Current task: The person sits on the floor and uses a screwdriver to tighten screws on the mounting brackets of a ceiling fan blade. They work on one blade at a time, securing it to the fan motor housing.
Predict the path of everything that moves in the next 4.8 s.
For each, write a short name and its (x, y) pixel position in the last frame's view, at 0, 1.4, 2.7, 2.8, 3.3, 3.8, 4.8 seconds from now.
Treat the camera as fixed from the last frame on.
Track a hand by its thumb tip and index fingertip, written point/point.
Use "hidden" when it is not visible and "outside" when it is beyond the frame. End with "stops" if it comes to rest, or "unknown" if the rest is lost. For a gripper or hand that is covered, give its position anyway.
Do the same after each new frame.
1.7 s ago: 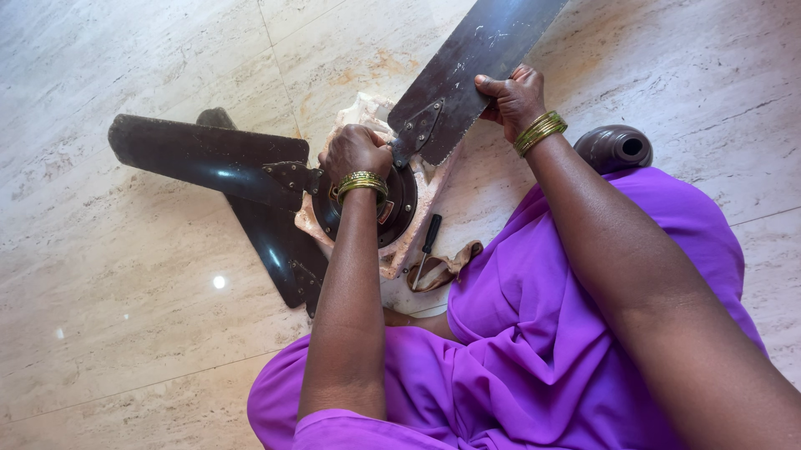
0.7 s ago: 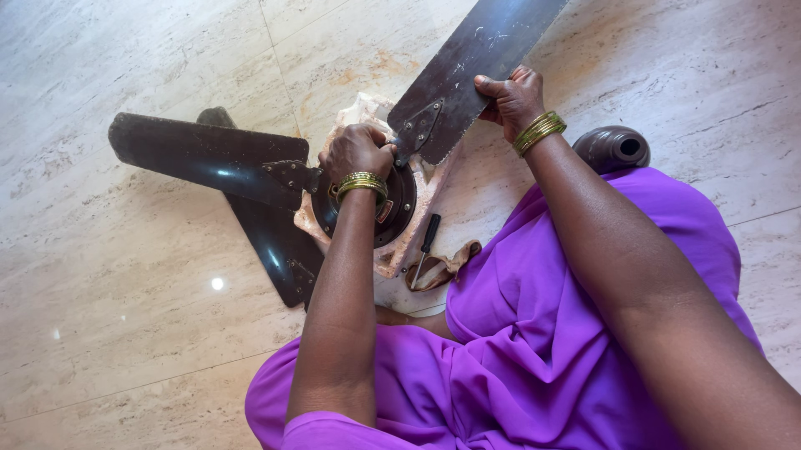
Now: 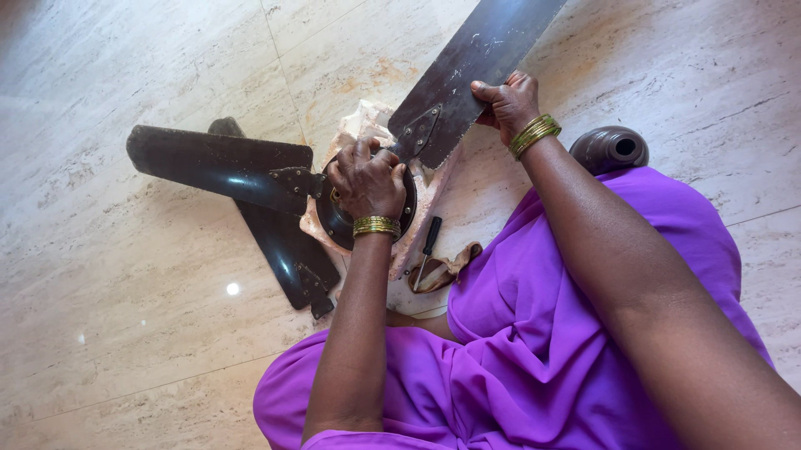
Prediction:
black-handled screwdriver: (429, 246) hidden (355, 166) (357, 164) (366, 164) (371, 162) (374, 165)
left hand: (405, 168)/(399, 164) (451, 234)/(433, 211) (355, 172)/(339, 152) (358, 171)/(346, 151) (364, 171)/(356, 148) (380, 168)/(359, 136) (383, 166)/(367, 148)

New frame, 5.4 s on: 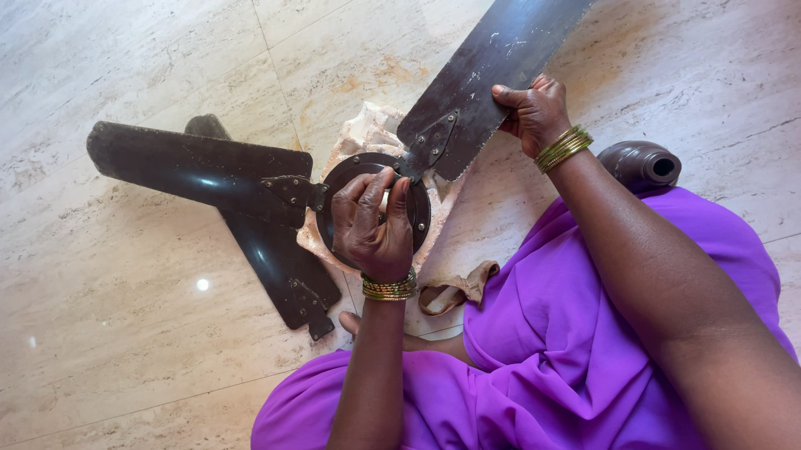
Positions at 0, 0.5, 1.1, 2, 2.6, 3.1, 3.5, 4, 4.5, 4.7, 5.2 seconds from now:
left hand: (404, 180)/(387, 168) (401, 181)/(390, 168) (392, 181)/(387, 171) (403, 183)/(387, 169) (401, 183)/(386, 170) (411, 184)/(392, 169) (402, 184)/(389, 164) (411, 184)/(390, 176) (407, 182)/(400, 164) (420, 185)/(399, 170) (406, 183)/(383, 180)

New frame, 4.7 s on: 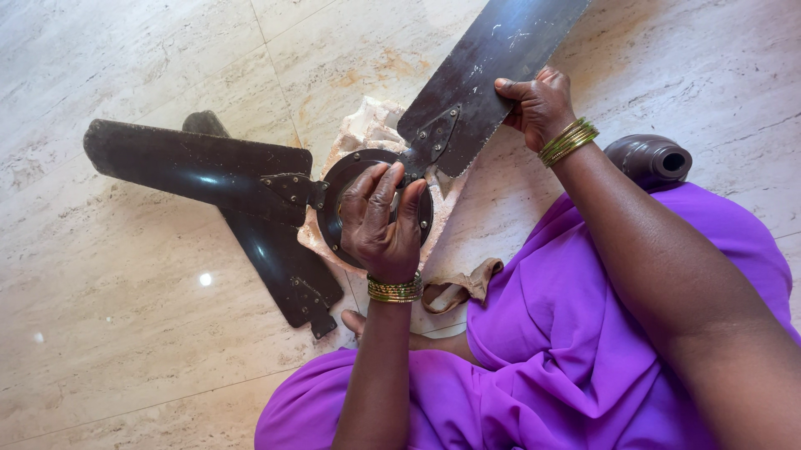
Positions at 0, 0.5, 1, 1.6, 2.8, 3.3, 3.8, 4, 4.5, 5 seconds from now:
left hand: (418, 181)/(396, 167) (404, 179)/(380, 177) (395, 178)/(380, 171) (416, 182)/(385, 168) (392, 180)/(375, 169) (408, 182)/(387, 172) (416, 182)/(405, 165) (420, 184)/(396, 172) stops

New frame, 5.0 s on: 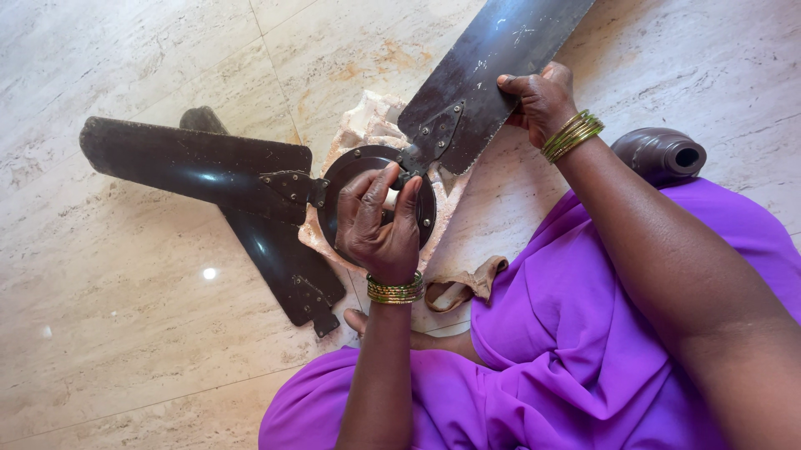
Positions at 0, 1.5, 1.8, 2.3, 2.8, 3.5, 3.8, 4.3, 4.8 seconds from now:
black-handled screwdriver: (403, 179) (402, 178) (392, 173) (388, 179) (381, 179) (372, 170) (374, 171) stops
left hand: (417, 181)/(393, 167) (413, 178)/(400, 170) (402, 173)/(384, 158) (401, 177)/(385, 168) (393, 177)/(371, 166) (368, 176)/(351, 161) (376, 177)/(359, 160) (379, 176)/(365, 162) (379, 178)/(368, 161)

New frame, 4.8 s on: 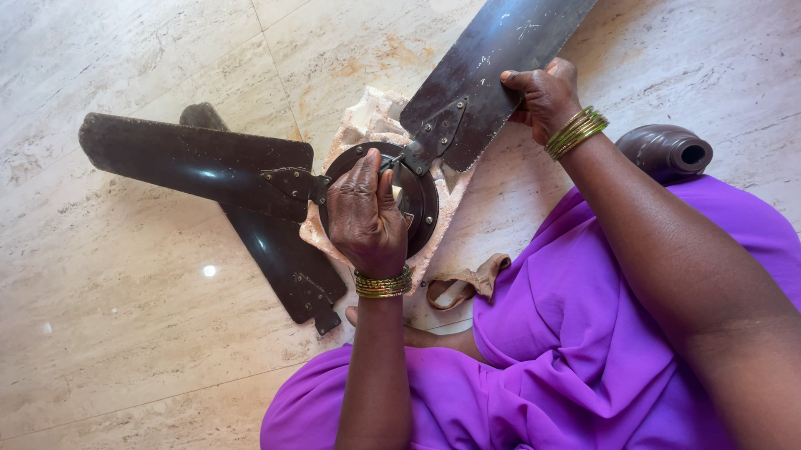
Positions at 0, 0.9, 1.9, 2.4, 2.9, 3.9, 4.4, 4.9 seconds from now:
left hand: (386, 169)/(376, 152) (400, 172)/(377, 157) (379, 170)/(376, 152) (377, 168)/(363, 151) (394, 169)/(373, 153) (405, 169)/(390, 149) (384, 170)/(364, 158) (386, 169)/(366, 157)

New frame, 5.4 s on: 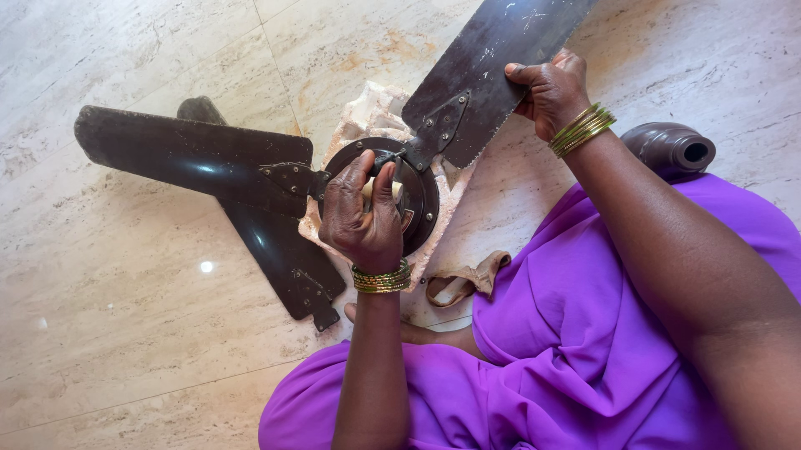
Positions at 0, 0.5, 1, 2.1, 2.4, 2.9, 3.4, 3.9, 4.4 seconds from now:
left hand: (389, 166)/(369, 154) (388, 165)/(377, 151) (383, 165)/(357, 163) (370, 162)/(359, 144) (380, 163)/(354, 156) (375, 164)/(361, 145) (383, 161)/(359, 167) (380, 161)/(365, 143) (381, 164)/(364, 160)

